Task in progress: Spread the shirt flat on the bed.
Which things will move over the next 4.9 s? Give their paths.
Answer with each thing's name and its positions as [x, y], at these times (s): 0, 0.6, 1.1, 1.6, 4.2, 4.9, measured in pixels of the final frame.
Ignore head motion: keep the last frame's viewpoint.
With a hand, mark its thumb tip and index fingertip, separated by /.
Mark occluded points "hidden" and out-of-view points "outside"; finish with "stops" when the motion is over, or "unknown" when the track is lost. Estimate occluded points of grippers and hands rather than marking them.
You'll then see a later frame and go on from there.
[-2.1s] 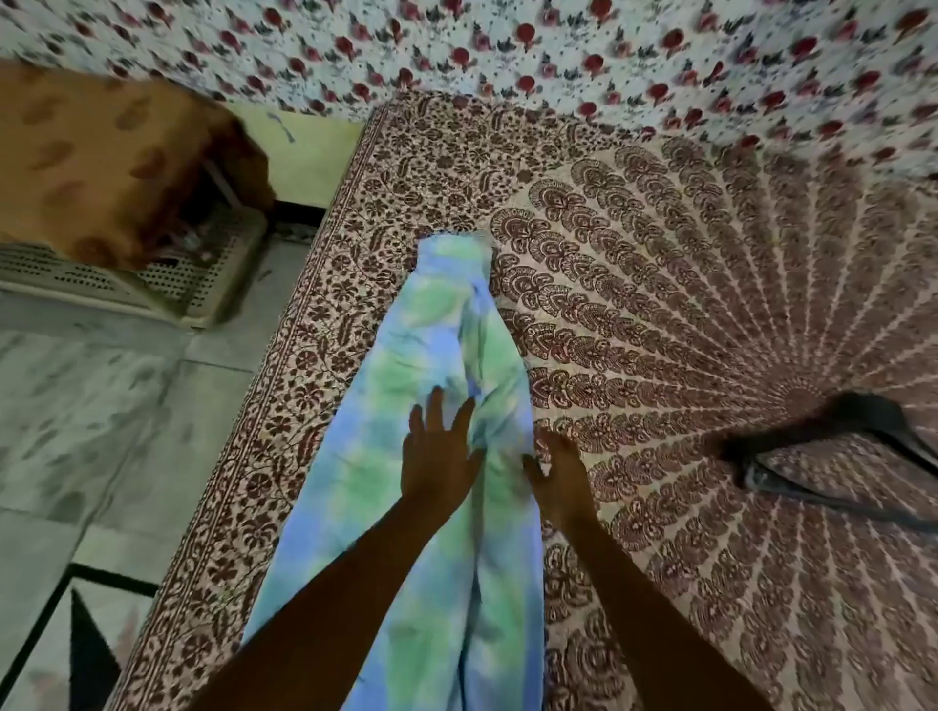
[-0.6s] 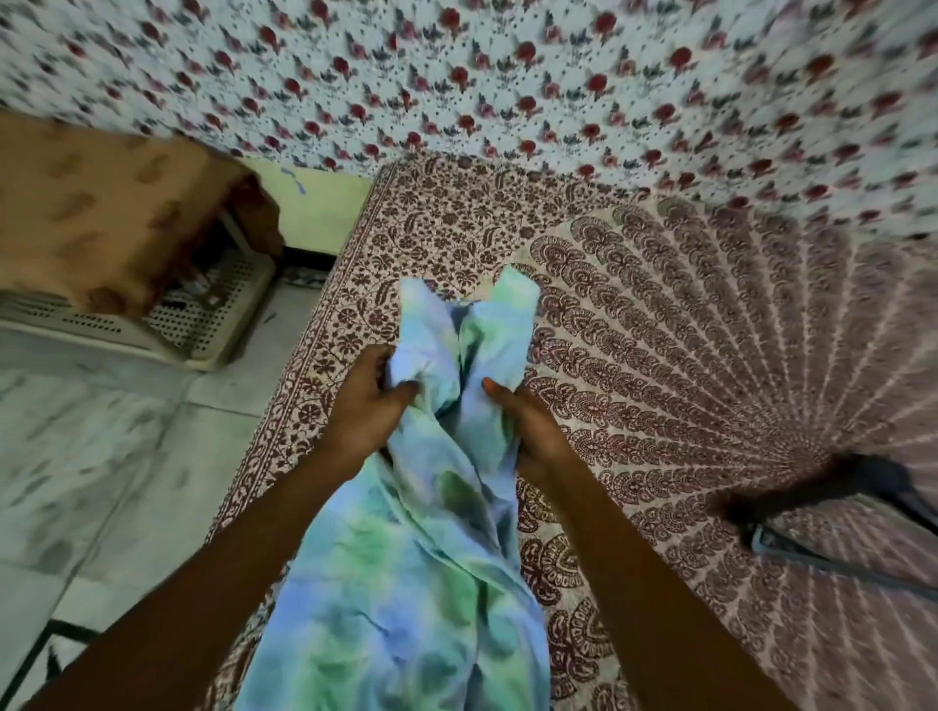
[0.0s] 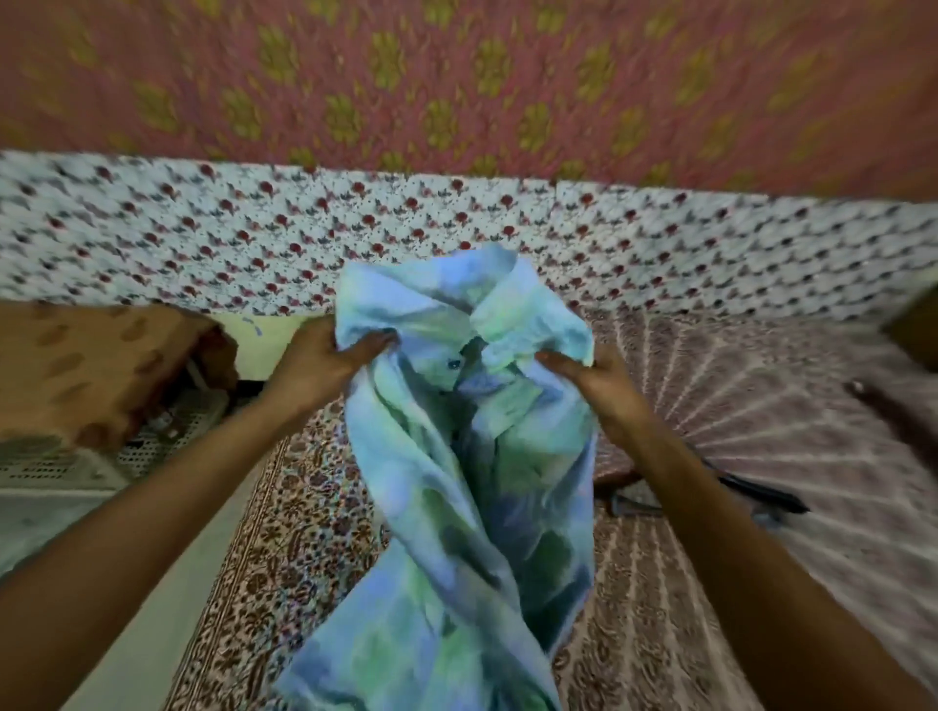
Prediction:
blue and green plaid shirt: [462, 491] hidden outside outside [539, 615] [532, 646]
left hand: [388, 333]/[394, 328] outside outside/[738, 30] [695, 377]/[652, 345] [471, 498]/[462, 492] [492, 633]/[502, 605]
right hand: [538, 354]/[541, 348] outside outside outside [579, 492]/[590, 483] [534, 602]/[537, 578]

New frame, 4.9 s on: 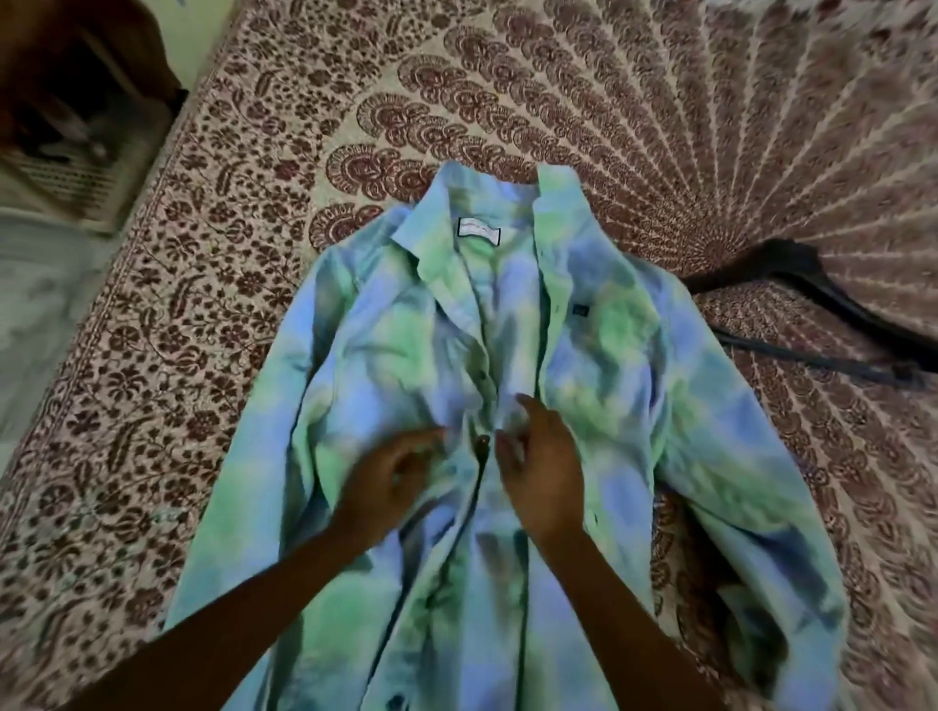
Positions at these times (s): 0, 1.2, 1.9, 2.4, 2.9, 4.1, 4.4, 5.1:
blue and green plaid shirt: [484, 484] [466, 451] [471, 453] [463, 444] [448, 456] [475, 378] [485, 364] [478, 381]
left hand: [430, 458]/[451, 427] [211, 699]/[239, 652] [414, 591]/[415, 567] [538, 520]/[559, 483] [544, 500]/[550, 449] [405, 160]/[390, 159] [425, 164]/[427, 130] [447, 204]/[442, 201]
right hand: [501, 430]/[515, 400] [418, 669]/[424, 613] [594, 615]/[642, 624] outside/[624, 704] outside [632, 191]/[629, 191] [595, 191]/[615, 169] [512, 267]/[504, 265]

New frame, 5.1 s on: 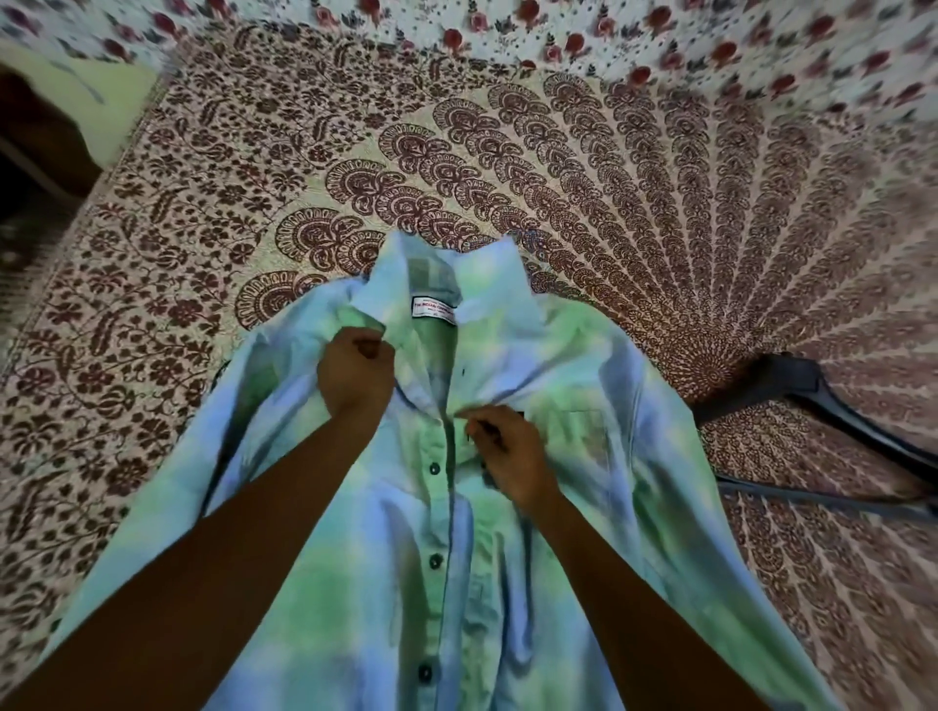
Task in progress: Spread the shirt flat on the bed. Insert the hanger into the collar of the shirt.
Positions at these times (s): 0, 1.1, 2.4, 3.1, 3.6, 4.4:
blue and green plaid shirt: [440, 542] [452, 512] [442, 562] [439, 514] stops
black plastic hanger: [799, 399] [799, 399] [799, 399] [799, 399] [799, 399] [814, 415]
left hand: [382, 347]/[378, 340] [562, 381]/[538, 341] [455, 600]/[439, 564] [510, 569]/[519, 559] [775, 488]/[777, 481] [827, 461]/[833, 450]
right hand: [466, 423]/[457, 415] [770, 465]/[762, 483] [458, 650]/[449, 630] [594, 617]/[582, 595] [907, 519]/[898, 509] outside/[937, 480]

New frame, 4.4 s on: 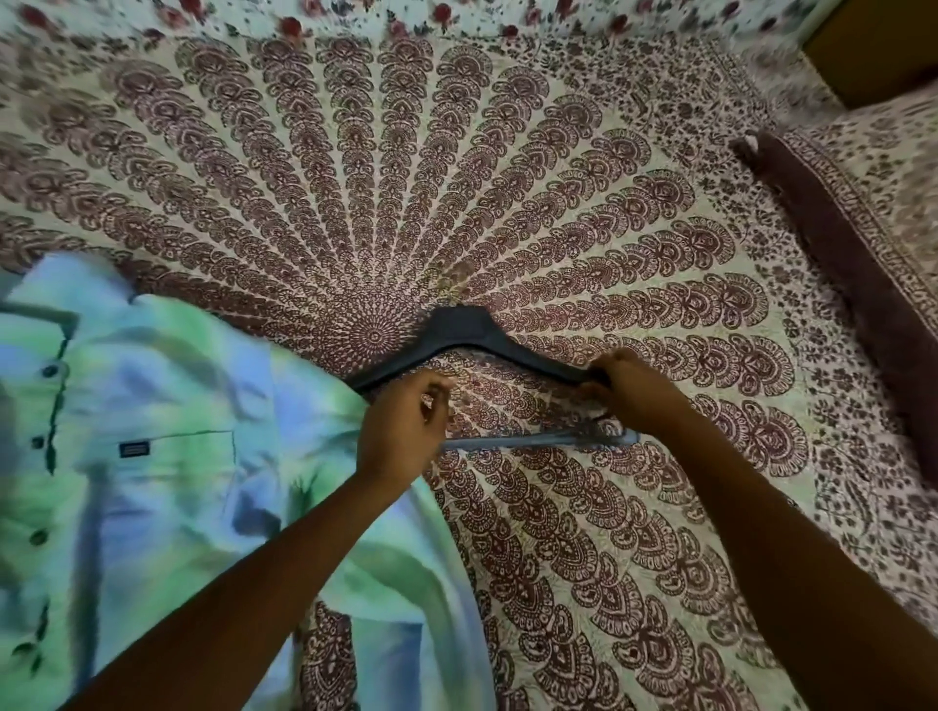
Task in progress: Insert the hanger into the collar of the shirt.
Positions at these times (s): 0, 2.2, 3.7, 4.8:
blue and green plaid shirt: [132, 535] outside outside outside
black plastic hanger: [472, 349] [85, 320] [6, 299] outside
left hand: [442, 397]/[450, 384] outside outside outside/[16, 388]
right hand: [580, 386]/[585, 377] [213, 363]/[188, 344] [98, 328]/[120, 315] [221, 306]/[199, 336]

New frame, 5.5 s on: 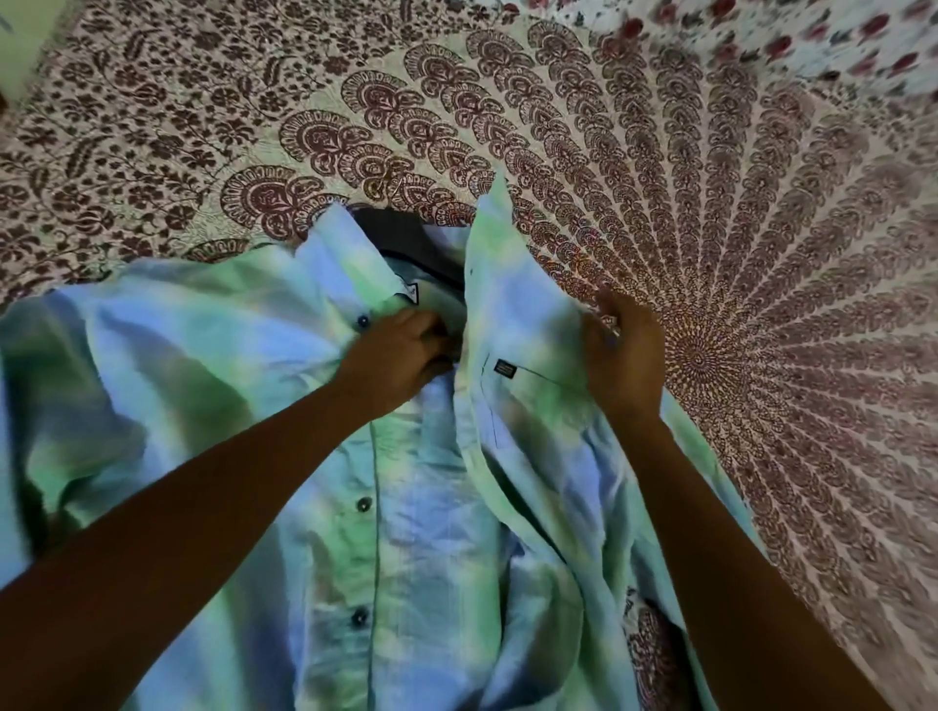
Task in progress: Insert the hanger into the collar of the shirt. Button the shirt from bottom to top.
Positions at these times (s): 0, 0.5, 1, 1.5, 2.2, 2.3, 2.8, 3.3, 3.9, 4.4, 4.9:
blue and green plaid shirt: [381, 506] [381, 506] [373, 506] [375, 502] [376, 518] [376, 518] [370, 596] [374, 710] [358, 690] [362, 699] [364, 703]
black plastic hanger: [403, 242] [385, 226] stops
left hand: [444, 363]/[439, 358] [431, 354]/[442, 318] [376, 303]/[387, 289] [370, 264]/[377, 248] [438, 401]/[407, 308] [426, 428]/[399, 347] outside/[459, 677] outside outside outside outside
right hand: [580, 311]/[594, 294] [522, 388]/[554, 301] [489, 348]/[517, 282] [472, 367]/[489, 307] [485, 410]/[486, 369] [495, 440]/[507, 417] [513, 591]/[525, 570] outside outside outside outside

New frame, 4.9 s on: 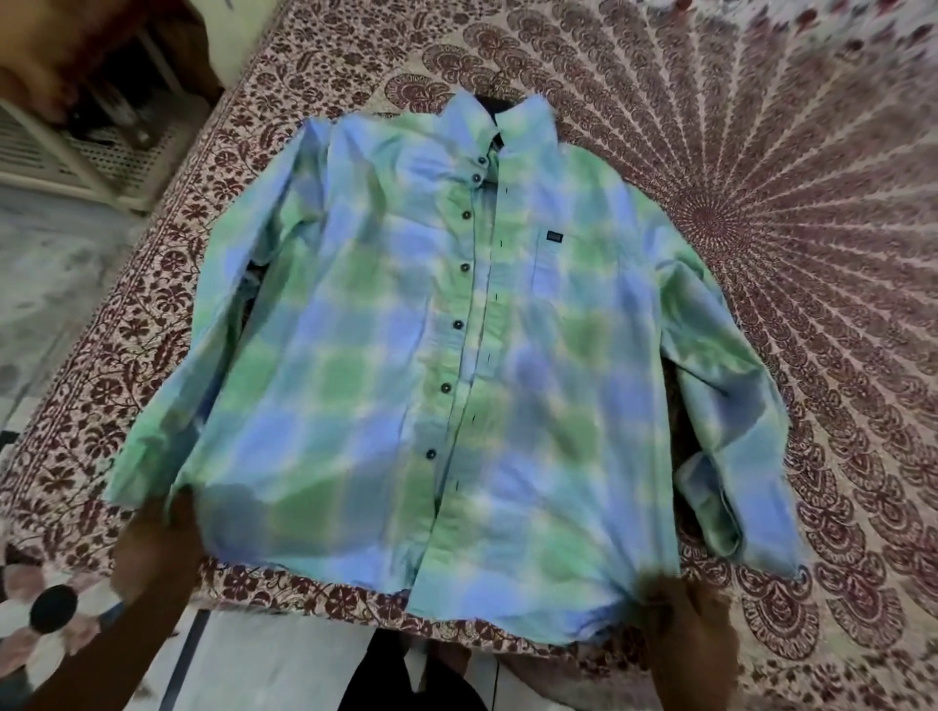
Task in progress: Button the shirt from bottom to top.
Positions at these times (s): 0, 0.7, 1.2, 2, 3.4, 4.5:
blue and green plaid shirt: [462, 359] [460, 361] [459, 365] [459, 336] [471, 344] [470, 373]
left hand: [184, 480]/[172, 505] [397, 579]/[407, 538] [380, 613]/[411, 581] [423, 346]/[424, 358] [489, 125]/[488, 122] [497, 221]/[494, 191]
right hand: [650, 611]/[654, 585] [421, 604]/[434, 557] [427, 564]/[422, 553] [482, 363]/[488, 366] [471, 209]/[481, 191] [525, 220]/[552, 200]

